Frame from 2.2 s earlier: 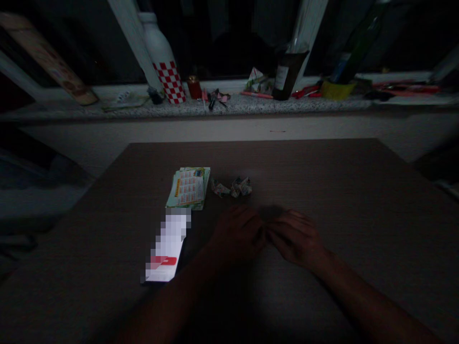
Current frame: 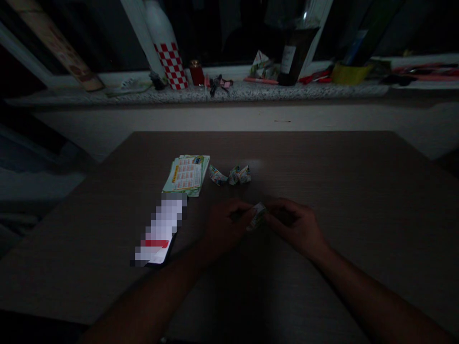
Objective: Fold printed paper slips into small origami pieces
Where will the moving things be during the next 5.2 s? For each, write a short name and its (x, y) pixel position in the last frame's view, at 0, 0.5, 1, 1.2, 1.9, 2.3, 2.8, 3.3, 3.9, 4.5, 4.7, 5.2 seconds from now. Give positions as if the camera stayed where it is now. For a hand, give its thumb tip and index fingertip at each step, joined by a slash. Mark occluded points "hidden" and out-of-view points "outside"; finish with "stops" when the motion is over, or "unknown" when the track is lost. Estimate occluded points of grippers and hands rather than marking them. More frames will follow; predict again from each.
left hand: (256, 212)/(256, 213) (261, 216)/(259, 221) (253, 215)/(251, 215) (255, 218)/(254, 217) (260, 219)/(256, 221) (244, 208)/(245, 208) (261, 216)/(262, 215) (262, 228)/(255, 202) (256, 218)/(247, 190) (256, 226)/(264, 227) (250, 225)/(261, 226) (247, 230)/(261, 228)
right hand: (266, 216)/(264, 210) (265, 215)/(267, 216) (272, 216)/(270, 217) (273, 221)/(270, 221) (268, 226)/(266, 227) (274, 223)/(273, 225) (278, 212)/(278, 217) (269, 218)/(266, 210) (273, 215)/(269, 225) (270, 219)/(276, 229) (270, 220)/(276, 224) (269, 223)/(263, 215)

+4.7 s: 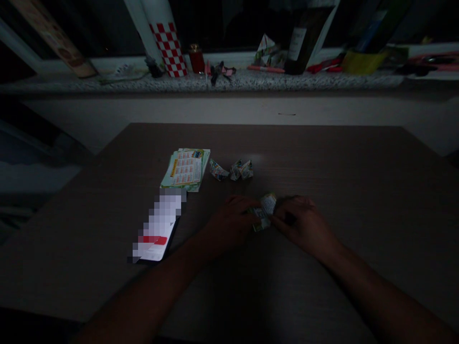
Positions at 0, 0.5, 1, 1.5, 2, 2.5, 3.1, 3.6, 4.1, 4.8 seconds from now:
left hand: (251, 222)/(263, 224) (249, 228)/(263, 225) (250, 227)/(257, 223) (254, 214)/(250, 215) (255, 210)/(253, 211) (256, 211)/(253, 210) (255, 210)/(252, 210) (264, 221)/(249, 211) (242, 212)/(235, 211) (261, 217)/(262, 217)
right hand: (273, 218)/(279, 222) (271, 220)/(265, 212) (271, 222)/(264, 212) (272, 223)/(264, 210) (268, 221)/(264, 211) (269, 222)/(264, 211) (269, 223)/(259, 211) (270, 223)/(259, 211) (269, 222)/(259, 211) (270, 220)/(265, 217)

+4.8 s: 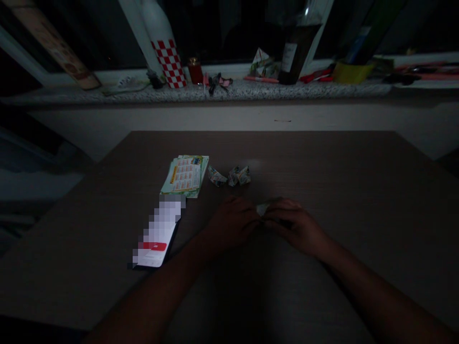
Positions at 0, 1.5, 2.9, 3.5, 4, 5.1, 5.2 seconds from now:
printed paper slip: (262, 210) hidden (264, 221) (267, 226) (266, 219) (256, 231) (257, 231)
left hand: (258, 222)/(259, 222) (261, 228)/(261, 229) (257, 224)/(259, 223) (263, 232)/(266, 231) (255, 224)/(258, 227) (257, 220)/(256, 225) (254, 216)/(253, 220)
right hand: (267, 225)/(262, 222) (268, 232)/(265, 233) (275, 222)/(271, 222) (271, 226)/(272, 231) (277, 218)/(278, 223) (270, 236)/(266, 236) (272, 236)/(268, 239)

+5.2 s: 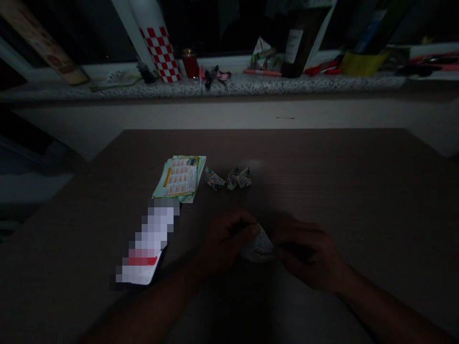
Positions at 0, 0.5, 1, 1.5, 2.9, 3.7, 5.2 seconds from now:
printed paper slip: (260, 245) (267, 250) (272, 238) (265, 234) stops
left hand: (257, 226)/(255, 230) (267, 242)/(266, 247) (246, 234)/(244, 239) (246, 236)/(248, 234) (257, 250)/(262, 233) (256, 251)/(261, 235) (254, 232)/(251, 231)
right hand: (278, 251)/(274, 255) (274, 244)/(273, 244) (280, 225)/(281, 229) (272, 222)/(268, 215) (272, 249)/(262, 235) (271, 248)/(261, 235) (268, 232)/(263, 231)

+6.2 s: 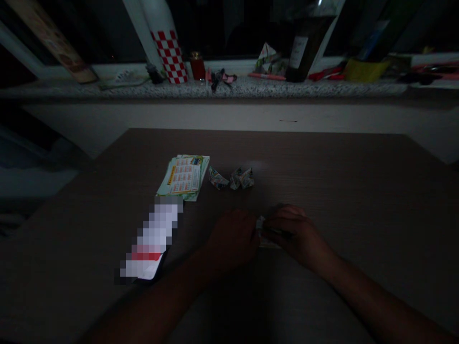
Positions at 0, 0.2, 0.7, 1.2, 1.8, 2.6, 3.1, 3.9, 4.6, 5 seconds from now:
left hand: (256, 231)/(255, 232) (256, 232)/(254, 231) (252, 232)/(255, 233) (252, 232)/(254, 230) (253, 234)/(246, 227) (246, 234)/(254, 231) (246, 235)/(253, 230) (258, 237)/(256, 233) (261, 235)/(259, 237) (262, 229)/(262, 231)
right hand: (265, 234)/(263, 232) (266, 231)/(263, 231) (271, 236)/(264, 232) (269, 234)/(265, 234) (268, 234)/(265, 234) (258, 234)/(262, 229) (278, 238)/(266, 236) (269, 238)/(261, 221) (273, 232)/(271, 214) (278, 229)/(277, 223)

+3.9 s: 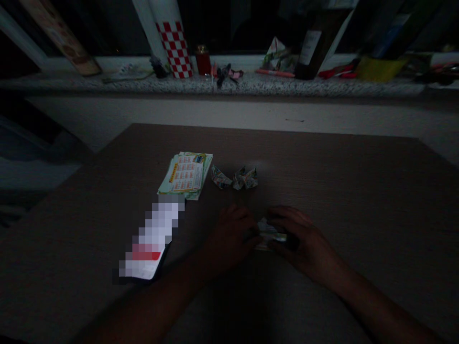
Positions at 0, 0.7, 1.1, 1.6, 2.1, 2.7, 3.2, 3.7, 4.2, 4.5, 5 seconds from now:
printed paper slip: (268, 235) (266, 234) (264, 234) (265, 237) (268, 242) (271, 241) (276, 225) (277, 221) stops
left hand: (261, 240)/(259, 236) (265, 238)/(262, 240) (266, 233)/(266, 234) (267, 233)/(267, 237) (272, 239)/(272, 241) (269, 236)/(269, 237) (260, 222)/(256, 209) (262, 222)/(260, 218) (258, 215)/(256, 219) (261, 217)/(258, 221) (258, 214)/(257, 225)
right hand: (272, 242)/(265, 224) (277, 235)/(276, 217) (282, 233)/(282, 227) (279, 232)/(273, 233) (283, 234)/(293, 257) (307, 231)/(298, 254) (294, 223)/(293, 234) (297, 220)/(295, 228) (295, 221)/(294, 230) stops

